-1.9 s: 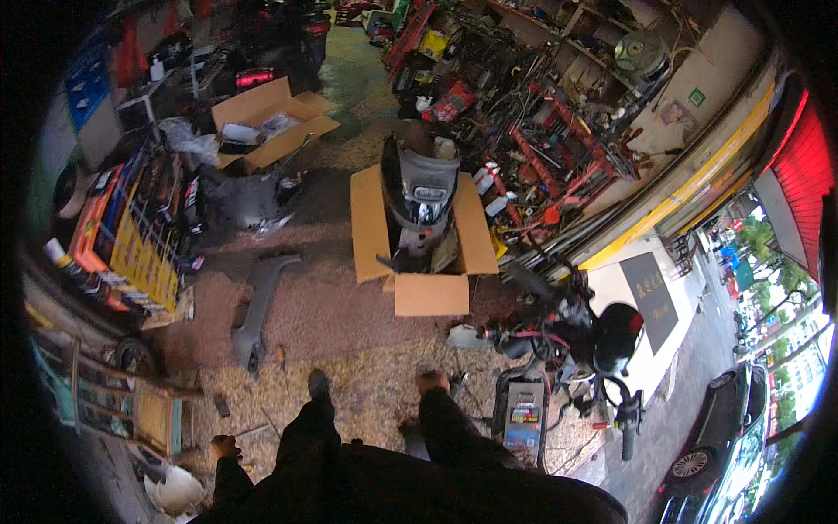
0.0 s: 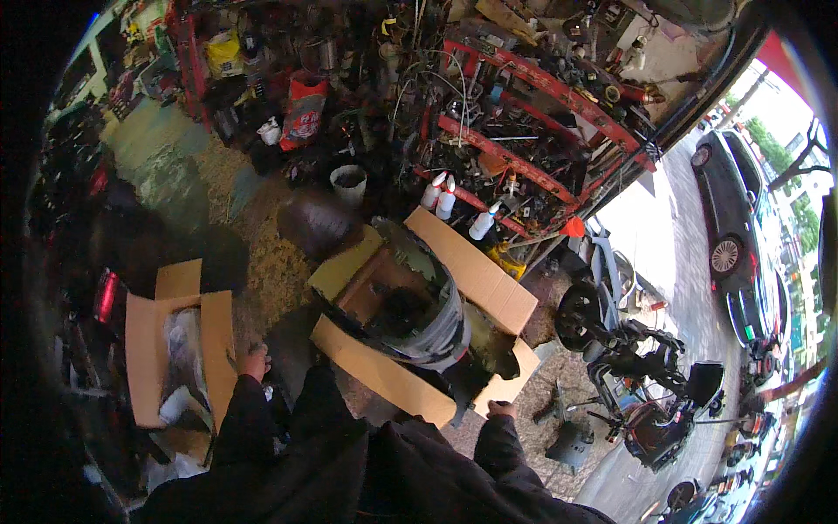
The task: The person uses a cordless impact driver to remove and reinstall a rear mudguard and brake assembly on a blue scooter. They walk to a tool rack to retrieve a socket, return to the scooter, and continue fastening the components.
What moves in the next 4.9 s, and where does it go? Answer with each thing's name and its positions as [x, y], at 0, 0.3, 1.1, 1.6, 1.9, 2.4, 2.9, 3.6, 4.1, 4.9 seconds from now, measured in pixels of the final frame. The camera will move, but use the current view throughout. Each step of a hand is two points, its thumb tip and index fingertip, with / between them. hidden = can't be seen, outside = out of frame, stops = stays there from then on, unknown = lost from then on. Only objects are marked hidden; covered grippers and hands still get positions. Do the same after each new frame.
left hand: [259, 342]/[262, 339] [253, 277]/[249, 275] [372, 51]/[376, 50] [470, 18]/[468, 19] [489, 27]/[484, 30] [482, 26]/[483, 26] [476, 26]/[478, 26] [481, 28]/[481, 26] [483, 31]/[482, 30] [484, 37]/[483, 32]
right hand: [488, 402]/[492, 405] [462, 407]/[466, 413] [411, 427]/[412, 432] [372, 391]/[372, 399] [397, 321]/[399, 326] [422, 208]/[425, 210] [475, 156]/[475, 158] [472, 111]/[476, 109] [474, 98]/[476, 97] [504, 112]/[502, 113]

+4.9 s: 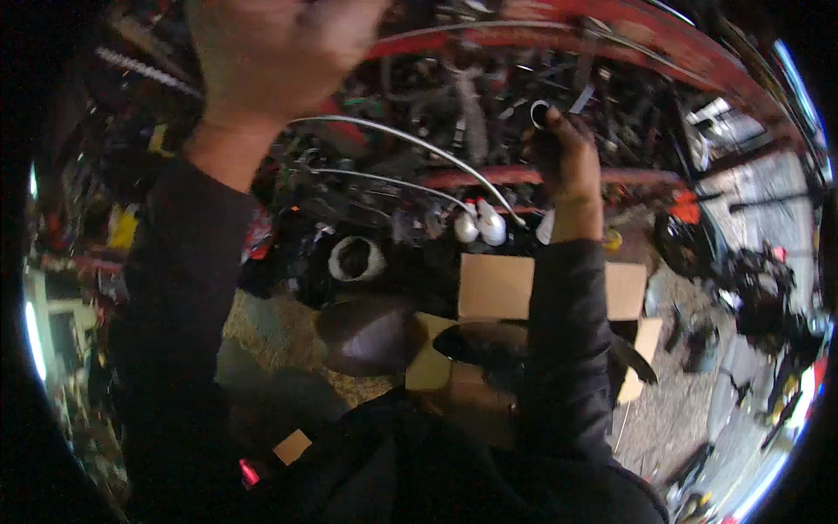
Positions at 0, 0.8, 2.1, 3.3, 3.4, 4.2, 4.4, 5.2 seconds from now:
short silver socket: [541, 115] [532, 514] [703, 504] [782, 423] [783, 417] [807, 360] [813, 356] [817, 300]
left hand: outside [509, 522]/[528, 513] [700, 509]/[700, 505] [781, 425]/[780, 424] [783, 419]/[782, 418] [807, 361]/[806, 360] [813, 356]/[812, 355] [817, 301]/[816, 301]
right hand: [550, 114]/[538, 110] [552, 516]/[535, 507] outside [726, 483]/[723, 483] [733, 474]/[730, 474] [785, 416]/[781, 417] [783, 412]/[779, 412] [807, 344]/[804, 346]

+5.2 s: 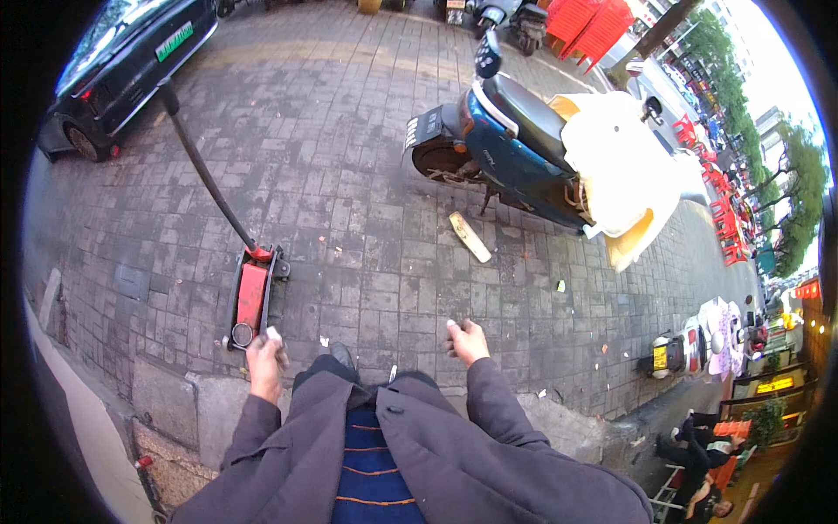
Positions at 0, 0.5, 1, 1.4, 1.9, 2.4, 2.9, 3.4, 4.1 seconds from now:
short silver socket: [272, 335] [271, 142] [329, 56] [412, 21] [488, 54] [508, 58] [493, 63] [501, 74] [465, 104]
left hand: [276, 340]/[277, 338] [273, 141]/[274, 144] [330, 56]/[328, 59] [411, 22]/[409, 25] [486, 53]/[485, 54] [503, 56]/[505, 59] [489, 58]/[490, 63] [497, 70]/[497, 73] [464, 101]/[464, 103]
right hand: [450, 321]/[452, 334] [402, 180]/[405, 192] [417, 100]/[416, 107] [433, 90]/[428, 94] [458, 91]/[450, 94] [458, 75]/[452, 76] [460, 70]/[456, 71] [474, 72]/[470, 74] [464, 98]/[461, 102]

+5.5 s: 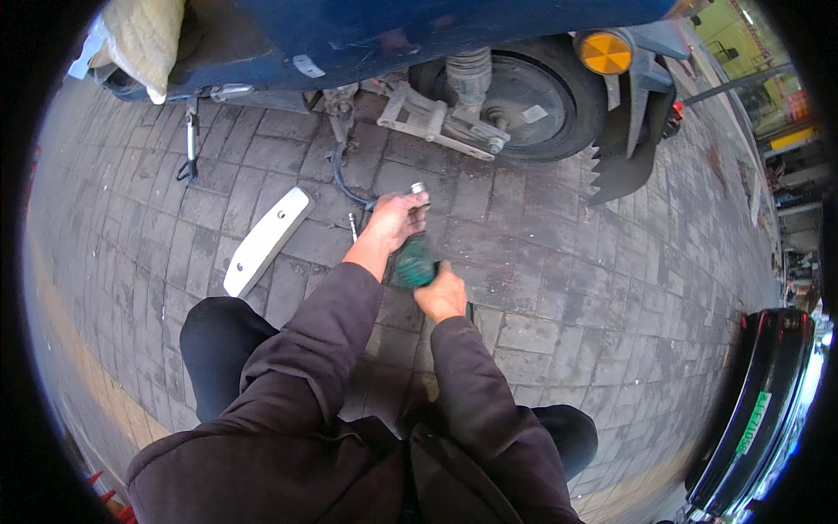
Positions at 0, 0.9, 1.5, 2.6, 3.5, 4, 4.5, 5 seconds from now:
short silver socket: [419, 191] [493, 160] [492, 150] stops
teal cordless impact driver: [418, 259] [487, 257] [484, 214] stops
left hand: [423, 197]/[423, 198] [478, 160]/[487, 158] [472, 165]/[489, 173] [495, 183]/[491, 175] stops
right hand: [425, 287]/[438, 272] [475, 275]/[494, 267] [495, 240]/[508, 207] [503, 233]/[512, 208] [510, 227]/[515, 209] stops

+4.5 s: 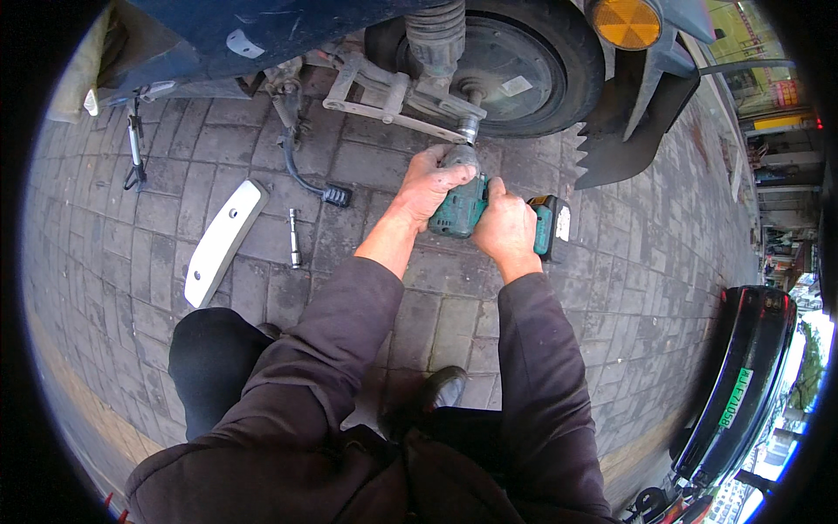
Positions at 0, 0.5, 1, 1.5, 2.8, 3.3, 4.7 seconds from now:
short silver socket: [469, 128] [468, 128] [469, 129] [467, 128] [463, 156] [463, 196] [783, 101]
teal cordless impact driver: [461, 203] [460, 203] [458, 203] [456, 202] [447, 221] [464, 275] [810, 152]
left hand: [473, 173]/[471, 159] [471, 171]/[470, 159] [468, 171]/[468, 157] [470, 172]/[468, 156] [452, 170]/[459, 150] [465, 195]/[467, 189] unknown
right hand: [486, 215]/[495, 198] [489, 217]/[494, 197] [484, 217]/[491, 199] [481, 217]/[487, 196] [461, 239]/[474, 206] [465, 290]/[490, 248] [808, 173]/[794, 153]

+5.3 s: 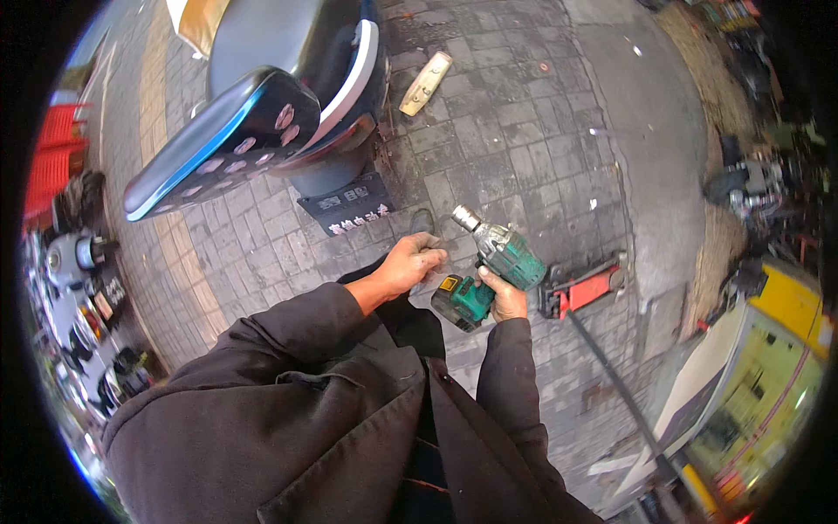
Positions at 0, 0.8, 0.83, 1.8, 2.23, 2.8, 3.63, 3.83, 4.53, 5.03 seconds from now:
short silver socket: [465, 217] [448, 141] [447, 143] [392, 147] stops
teal cordless impact driver: [500, 262] [488, 151] [487, 151] [423, 144] stops
thin metal brake rod: hidden hidden hidden [390, 155] [387, 156] [388, 156] [405, 164] stops
left hand: [444, 254]/[445, 249] [416, 181]/[415, 182] [414, 180]/[410, 182] [394, 172]/[390, 170] [390, 169]/[386, 167] [390, 167]/[386, 166] [397, 154]/[400, 152] [397, 144]/[400, 145] [390, 147]/[397, 142] [388, 148]/[394, 143]
right hand: [479, 272]/[487, 258] [479, 161]/[477, 155] [476, 161]/[475, 155] [423, 159]/[419, 153] stops

